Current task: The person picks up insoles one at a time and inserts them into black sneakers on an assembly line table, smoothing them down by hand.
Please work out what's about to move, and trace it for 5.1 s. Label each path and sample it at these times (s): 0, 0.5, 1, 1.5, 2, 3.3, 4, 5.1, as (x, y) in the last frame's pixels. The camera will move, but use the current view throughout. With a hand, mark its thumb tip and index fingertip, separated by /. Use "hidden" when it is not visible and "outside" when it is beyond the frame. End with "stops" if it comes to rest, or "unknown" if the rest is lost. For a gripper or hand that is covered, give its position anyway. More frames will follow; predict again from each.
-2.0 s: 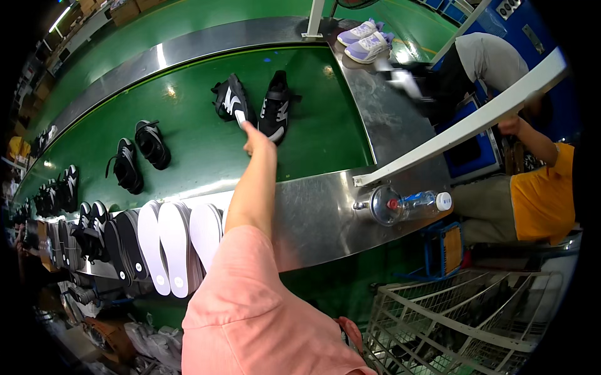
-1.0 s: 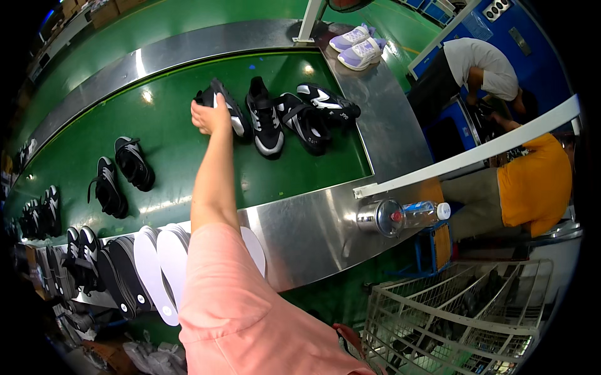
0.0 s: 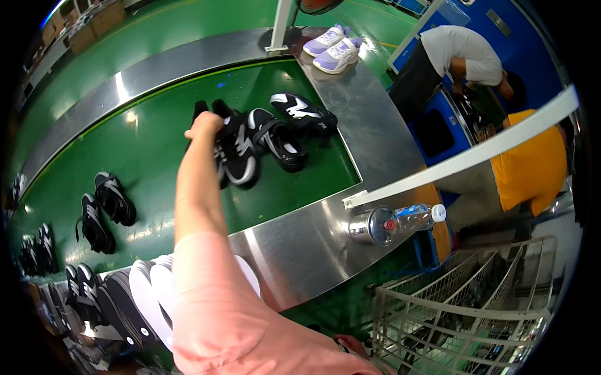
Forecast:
black sneaker with white trim: (208, 141) (175, 165) stops
black sneaker with white trim: (237, 145) (211, 168) stops
black sneaker with white trim: (75, 291) (75, 291) (75, 291) (75, 291) (75, 291) (78, 290) (77, 290) (89, 290)
black insole with round sticker: hidden hidden hidden hidden (123, 324) (114, 307) hidden hidden
left hand: (218, 124)/(212, 123) (198, 174)/(204, 174) (283, 364)/(280, 357) outside outside (84, 294)/(75, 283) (77, 282)/(78, 277) (82, 280)/(86, 281)
right hand: (338, 341)/(337, 337) (323, 350)/(320, 343) outside outside outside (113, 313)/(120, 310) (90, 305)/(92, 300) (103, 305)/(105, 301)

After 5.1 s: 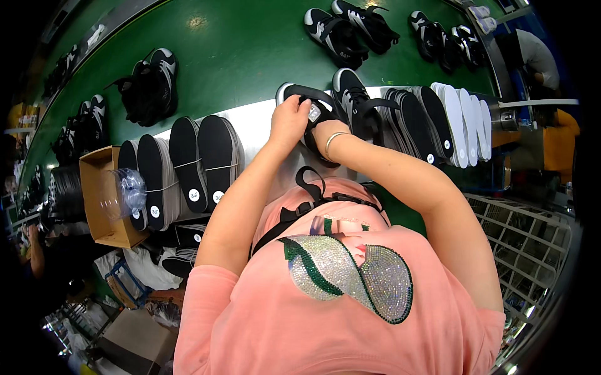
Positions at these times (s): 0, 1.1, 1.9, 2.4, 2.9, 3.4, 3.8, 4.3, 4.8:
black sneaker with white trim: (312, 119) (301, 124) (296, 118) stops
black sneaker with white trim: (356, 103) (356, 103) (354, 112) (351, 118) (354, 123) (352, 125) stops
black insole with round sticker: (436, 120) (436, 120) (436, 120) (436, 120) (438, 106) (374, 156) (367, 140) (365, 138) hidden
left hand: (307, 102)/(303, 107) (297, 91)/(295, 90) (126, 150)/(103, 148) (356, 124)/(357, 96) (366, 110)/(358, 95) (361, 104)/(354, 102) (361, 106)/(353, 106) stops
right hand: (323, 146)/(323, 141) (329, 125)/(328, 136) (364, 157)/(369, 145) (428, 123)/(437, 114) (437, 120)/(449, 116) (368, 155)/(373, 151) (370, 152)/(373, 145) (374, 155)/(373, 151) (371, 151)/(368, 147)

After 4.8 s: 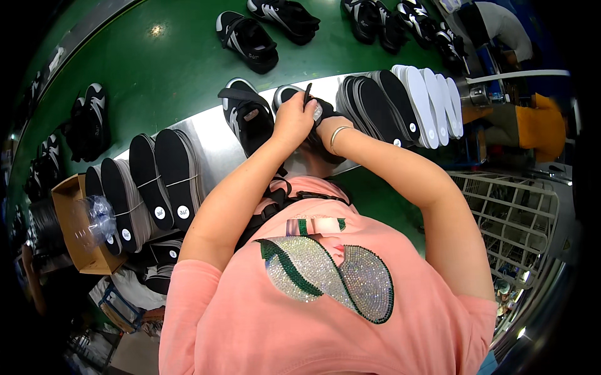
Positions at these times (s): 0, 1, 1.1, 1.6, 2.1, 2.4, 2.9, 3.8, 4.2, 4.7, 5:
black sneaker with white trim: (249, 118) (249, 118) (249, 118) (249, 118) (249, 118) (225, 122) (112, 80) (112, 101) stops
black sneaker with white trim: (310, 123) (313, 124) (313, 123) (311, 129) (290, 125) (271, 126) (151, 72) (139, 81) stops
black sneaker with white trim: (247, 41) (247, 41) (247, 41) (247, 41) (247, 41) (247, 41) (247, 41) (254, 85) (273, 109) (268, 117) (267, 123)
black sneaker with white trim: (284, 18) (284, 18) (284, 18) (284, 18) (284, 18) (284, 18) (284, 18) (296, 77) (302, 100) stops
black insole with round sticker: hidden hidden (311, 137) (311, 137) (311, 137) (283, 142) hidden hidden hidden hidden hidden
black insole with round sticker: (380, 116) (380, 116) (380, 116) (380, 116) (380, 116) (380, 116) (380, 116) (380, 116) (380, 116) (381, 102) (289, 137)
left hand: (315, 102)/(308, 101) (315, 101)/(312, 102) (313, 97)/(310, 100) (236, 125)/(238, 115) (175, 149)/(167, 155) (261, 138)/(245, 105) (138, 58)/(125, 48) (298, 121)/(294, 110) (278, 141)/(266, 124) (279, 101)/(274, 98) (267, 97)/(269, 96)
right hand: (333, 143)/(330, 139) (321, 118)/(318, 125) (346, 117)/(339, 125) (346, 132)/(341, 123) (316, 152)/(313, 135) (302, 155)/(299, 138) (302, 154)/(300, 144) (316, 137)/(322, 105) (343, 151)/(341, 127) (382, 115)/(388, 109) (310, 155)/(310, 152)

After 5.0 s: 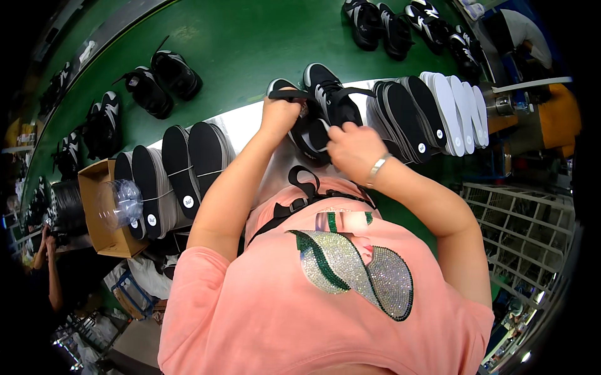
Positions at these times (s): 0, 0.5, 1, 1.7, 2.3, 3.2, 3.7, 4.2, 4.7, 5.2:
black sneaker with white trim: (300, 122) (301, 123) (299, 124) (302, 123) (290, 123) (276, 117) stops
black sneaker with white trim: (333, 101) (333, 101) (333, 101) (333, 101) (333, 101) (333, 106) (332, 112) (331, 114) stops
black insole with round sticker: (321, 137) (321, 139) (318, 136) (313, 133) (292, 135) (292, 135) hidden hidden hidden hidden
black insole with round sticker: (426, 111) (426, 111) (426, 111) (426, 111) (426, 111) (426, 111) (426, 111) (425, 109) (389, 150) (359, 131)
left hand: (301, 98)/(303, 97) (303, 95)/(301, 99) (301, 96)/(295, 101) (298, 96)/(293, 98) (274, 86)/(275, 90) (102, 182)/(83, 189) (336, 120)/(342, 88) (342, 111)/(337, 99) (338, 93)/(333, 93) (337, 96)/(330, 95)
right hand: (341, 155)/(340, 153) (335, 160)/(341, 149) (316, 143)/(315, 141) (326, 164)/(325, 157) (322, 124)/(319, 132) (351, 152)/(355, 135) (419, 112)/(427, 102) (421, 122)/(432, 111) (381, 146)/(384, 155) (377, 151)/(383, 146)

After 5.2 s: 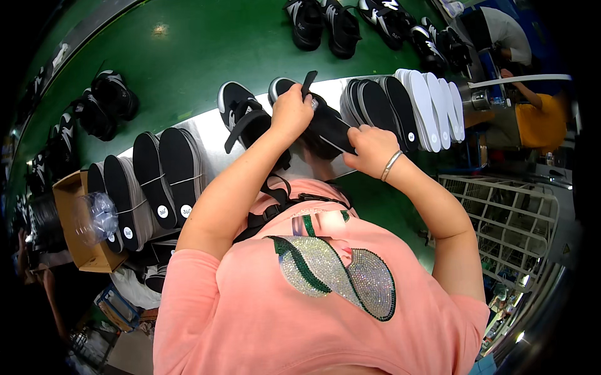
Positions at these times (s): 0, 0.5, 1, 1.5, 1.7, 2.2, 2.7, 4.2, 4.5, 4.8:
black sneaker with white trim: (304, 23) (304, 23) (304, 23) (304, 23) (304, 23) (304, 23) (304, 23) (304, 23) (304, 23) (254, 2)
black sneaker with white trim: (342, 28) (342, 28) (342, 28) (342, 28) (342, 28) (342, 28) (342, 28) (342, 28) (342, 28) (295, 4)
black sneaker with white trim: (248, 119) (248, 119) (248, 119) (248, 119) (248, 119) (248, 119) (248, 119) (152, 69) (147, 78) (147, 78)
black sneaker with white trim: (307, 117) (305, 116) (306, 118) (306, 118) (309, 118) (308, 122) (294, 112) (197, 66) (180, 66) (180, 66)
black insole with round sticker: (333, 131) (328, 129) (323, 128) (320, 127) (323, 126) (325, 139) hidden (204, 77) (191, 69) (191, 69)
left hand: (310, 96)/(302, 94) (310, 97)/(305, 95) (309, 96)/(305, 95) (309, 95)/(303, 93) (310, 97)/(306, 95) (310, 98)/(306, 98) (334, 129)/(330, 115) (182, 68)/(162, 53) (250, 126)/(239, 109) (261, 138)/(251, 119)
right hand: (352, 151)/(358, 146) (324, 134)/(324, 134) (326, 134)/(324, 131) (334, 155)/(336, 152) (330, 158)/(329, 145) (320, 117)/(318, 126) (338, 132)/(332, 136) (295, 117)/(294, 97) (302, 54)/(301, 30) (281, 51)/(283, 35)

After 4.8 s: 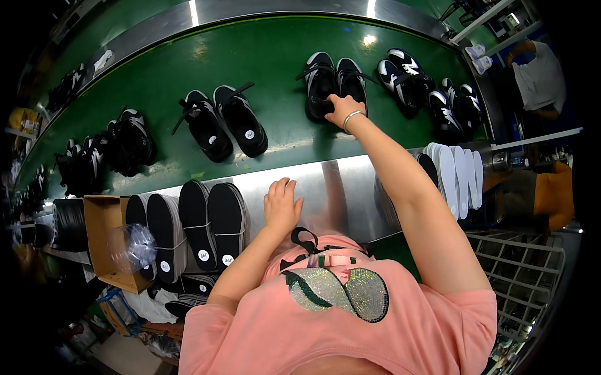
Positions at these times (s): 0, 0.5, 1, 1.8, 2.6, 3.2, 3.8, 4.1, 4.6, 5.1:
black sneaker with white trim: (319, 86) (318, 169) (327, 176) (325, 194) (326, 193) (340, 198) (336, 191) (328, 191) (326, 190) (332, 186)
black sneaker with white trim: (351, 86) (349, 159) (357, 172) stops
black sneaker with white trim: (444, 116) (444, 116) (444, 116) (444, 116) (444, 116) (444, 116) (429, 115) (432, 100) (436, 88) (436, 88)
black insole with round sticker: (408, 192) (408, 192) (408, 185) (369, 200) (343, 206) (429, 180) (426, 186) stops
left hand: (301, 201)/(295, 182) (328, 191)/(300, 166) (337, 192)/(333, 177) (333, 165)/(326, 162) (320, 173)/(327, 168) (337, 187)/(331, 176) (323, 199)/(316, 189) (317, 204)/(310, 195) (318, 204)/(310, 196) (325, 201)/(317, 194)
right hand: (328, 118)/(330, 101) (342, 210)/(342, 198) (399, 201)/(413, 185) (378, 220)/(382, 217) (354, 229)/(363, 225) (410, 208)/(419, 200) (443, 134)/(441, 115) (441, 112)/(442, 111) (398, 87)/(397, 75) (376, 74)/(371, 76)

